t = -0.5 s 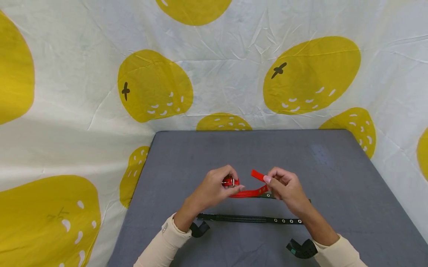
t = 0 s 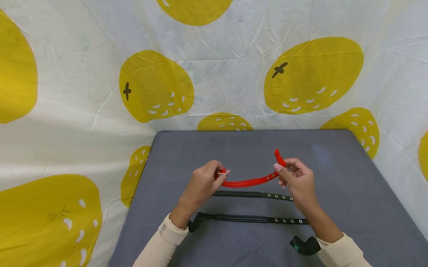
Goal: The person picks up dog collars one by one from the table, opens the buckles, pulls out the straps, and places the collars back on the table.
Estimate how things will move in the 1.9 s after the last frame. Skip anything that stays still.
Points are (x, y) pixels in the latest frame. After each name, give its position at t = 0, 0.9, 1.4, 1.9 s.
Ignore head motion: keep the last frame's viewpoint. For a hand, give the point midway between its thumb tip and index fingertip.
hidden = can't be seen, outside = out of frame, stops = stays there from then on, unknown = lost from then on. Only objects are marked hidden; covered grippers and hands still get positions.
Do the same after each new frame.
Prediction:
red dog collar: (254, 182) (256, 172) (255, 175) (253, 180)
left hand: (230, 174) (206, 162) (207, 169) (207, 174)
right hand: (282, 167) (304, 160) (307, 169) (307, 175)

